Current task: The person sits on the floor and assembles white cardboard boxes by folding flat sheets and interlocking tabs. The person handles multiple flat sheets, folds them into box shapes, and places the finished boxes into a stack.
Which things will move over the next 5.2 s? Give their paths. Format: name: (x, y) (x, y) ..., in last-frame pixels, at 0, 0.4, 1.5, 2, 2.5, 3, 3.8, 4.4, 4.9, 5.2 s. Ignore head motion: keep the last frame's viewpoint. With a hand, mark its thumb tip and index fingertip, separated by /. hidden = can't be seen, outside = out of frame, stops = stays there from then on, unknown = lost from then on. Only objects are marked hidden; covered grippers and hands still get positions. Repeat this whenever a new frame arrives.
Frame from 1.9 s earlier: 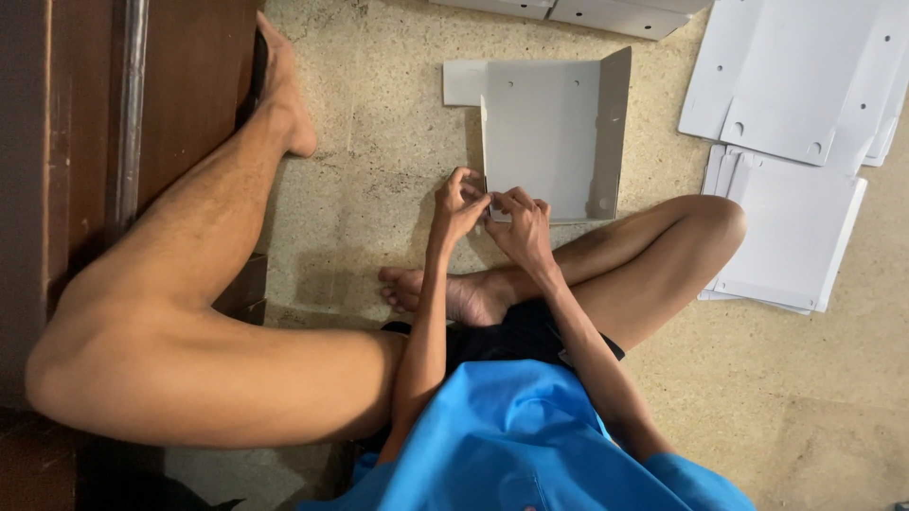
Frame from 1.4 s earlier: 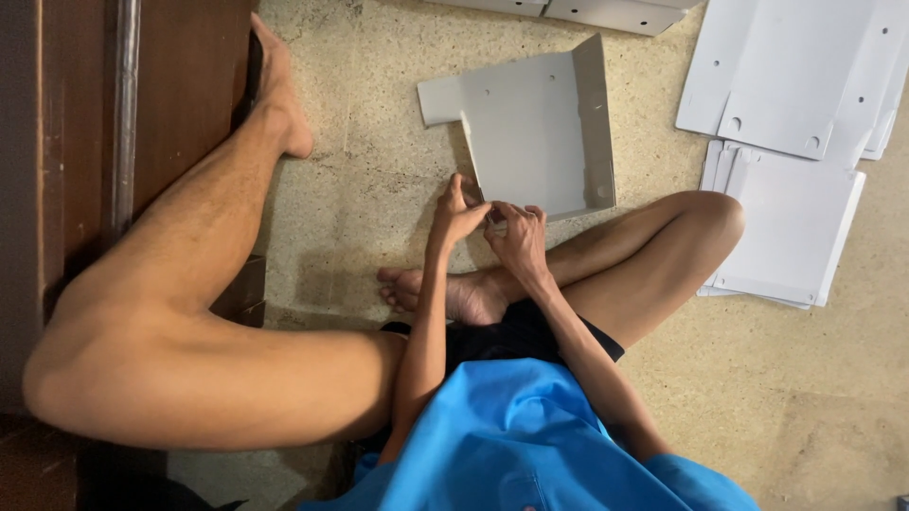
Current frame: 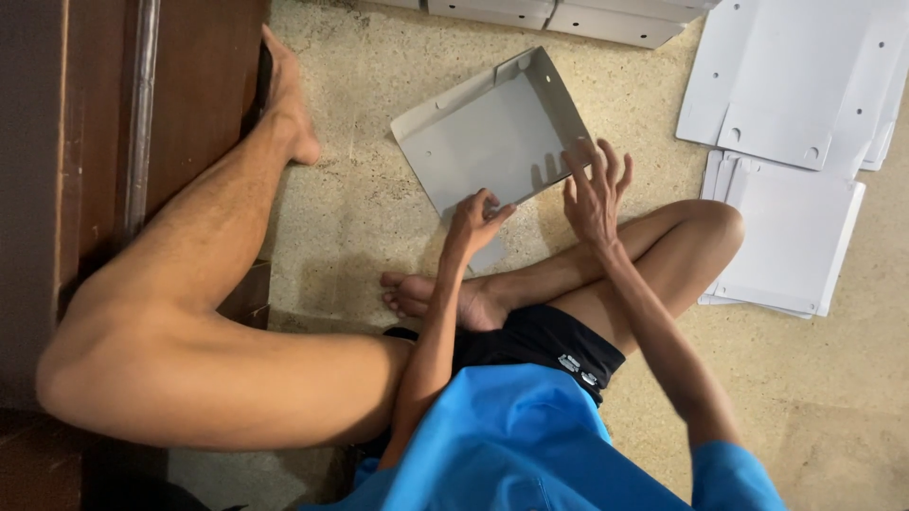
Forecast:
white cardboard box base with grey interior: (490, 142) (509, 133) (521, 132) (525, 134) (524, 137) (516, 142) (518, 147) stops
left hand: (517, 211)/(498, 211) (531, 212)/(528, 201) (445, 196)/(441, 181) (444, 201)/(440, 186) (453, 211)/(449, 189) (463, 202)/(441, 187) (464, 183)/(452, 180) (462, 184)/(454, 189) stops
right hand: (572, 181)/(566, 154) (534, 200)/(564, 181) (563, 216)/(591, 183) (574, 215)/(598, 183) (545, 222)/(572, 190) (564, 213)/(581, 199) (566, 191)/(572, 200) (569, 185)/(572, 209) (553, 195)/(570, 196) (458, 222)/(467, 200)

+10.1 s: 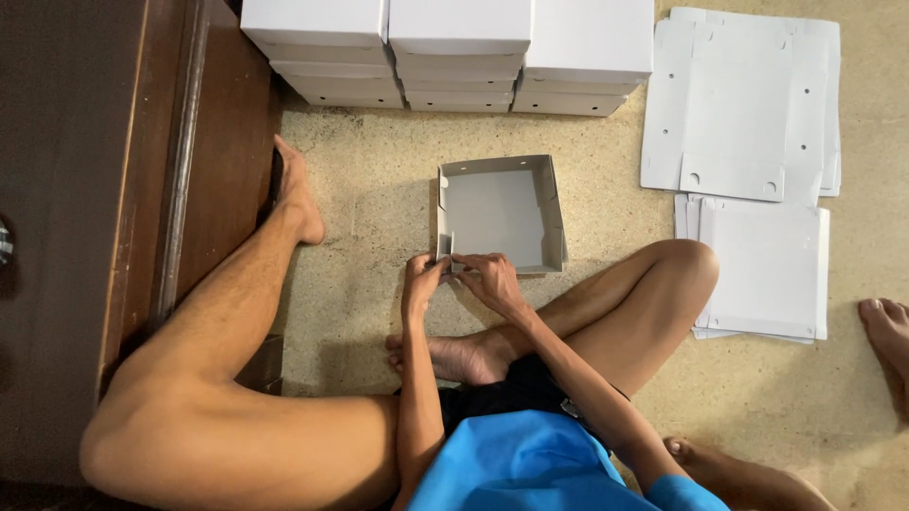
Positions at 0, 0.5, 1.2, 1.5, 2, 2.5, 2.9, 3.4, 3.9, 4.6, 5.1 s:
white cardboard box base with grey interior: (498, 216) (500, 215) (501, 216) (502, 215) (502, 213) (501, 214) (483, 220) stops
left hand: (455, 253)/(453, 256) (445, 256)/(432, 256) (447, 257)/(436, 250) (456, 250)/(442, 251) (451, 250)/(443, 246) (453, 259)/(446, 248) (435, 264)/(414, 236) (530, 289)/(529, 261) (537, 277)/(527, 260) stops
right hand: (462, 273)/(454, 255) (463, 274)/(454, 254) (464, 275)/(455, 254) (462, 273)/(453, 254) (460, 274)/(456, 253) (459, 273)/(451, 252) (519, 252)/(510, 243) (542, 262)/(545, 243) (547, 254)/(549, 243) (543, 260)/(543, 253) (536, 267)/(541, 255)

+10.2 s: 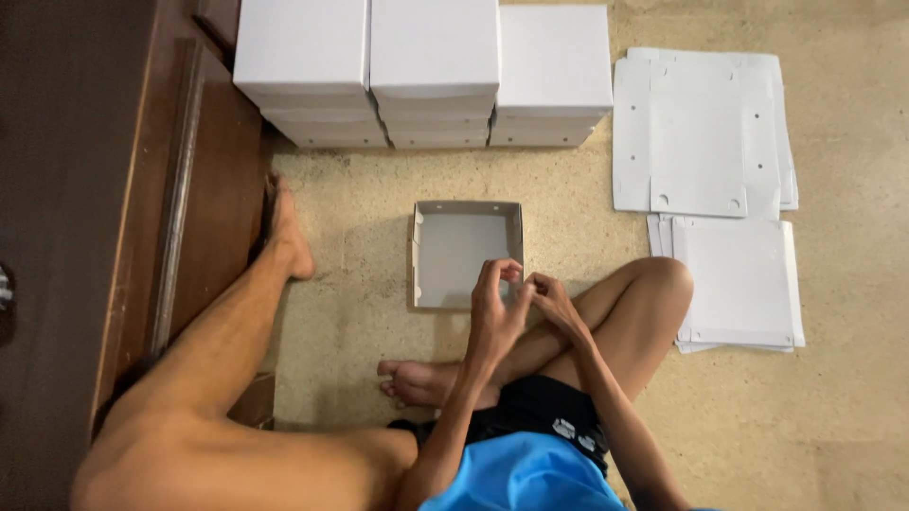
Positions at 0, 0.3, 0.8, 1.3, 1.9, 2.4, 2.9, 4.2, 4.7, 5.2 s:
white cardboard box base with grey interior: (466, 255) (468, 256) (468, 255) (468, 255) (467, 256) (469, 257) (472, 253) (416, 213) (377, 201) (361, 205)
left hand: (528, 284)/(520, 270) (487, 279)/(456, 262) (301, 173)/(293, 209) (295, 156)/(290, 198) (291, 161)/(291, 209) (300, 159)/(296, 191) (289, 141)/(283, 185) (288, 162)/(293, 197) (331, 240)/(322, 243) (367, 259)/(372, 210)
right hand: (521, 291)/(525, 294) (521, 291)/(530, 296) (519, 287)/(529, 293) (520, 287)/(528, 291) (515, 287)/(529, 286) (516, 289)/(529, 285) (525, 282)/(532, 279) (508, 290)/(509, 270) (509, 293)/(510, 281) (523, 283)/(518, 276)

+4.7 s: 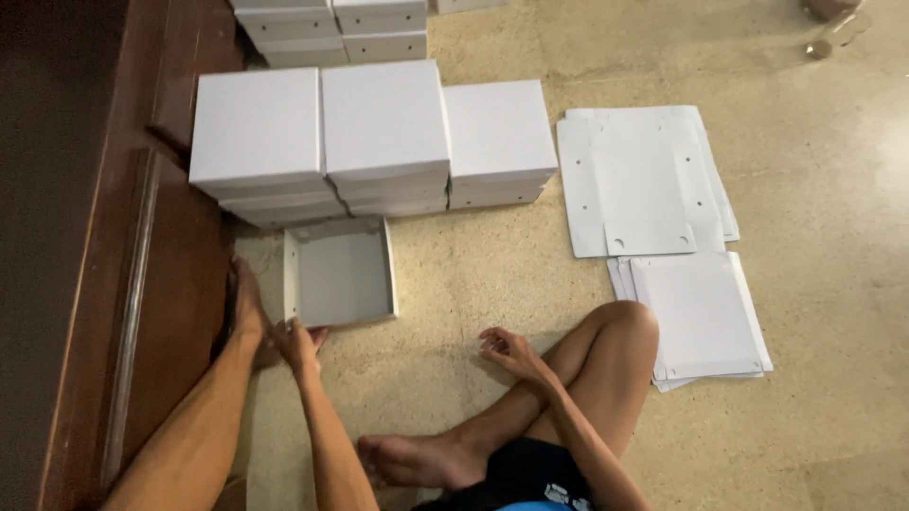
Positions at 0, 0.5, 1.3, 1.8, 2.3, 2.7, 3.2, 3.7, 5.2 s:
white cardboard box base with grey interior: (341, 273) (323, 277) stops
flat white cardboard lid sheet: (697, 315) (697, 315) (697, 315) (702, 326) (709, 328) (797, 335) (525, 265) (469, 302) (466, 286)
left hand: (294, 320)/(285, 323) (329, 341)/(332, 289) (681, 326)/(677, 290) (673, 378)/(693, 333) (712, 347)/(717, 312) (505, 284)/(489, 271) (406, 294)/(384, 279) (417, 312)/(405, 293) (436, 366)/(439, 340)
right hand: (479, 354)/(478, 340) (491, 342)/(486, 336) (707, 376)/(715, 396) (699, 376)/(704, 394) (725, 382)/(722, 391) (788, 370)/(803, 390) (534, 336)/(530, 328) (477, 358)/(465, 344) (441, 355)/(451, 352)

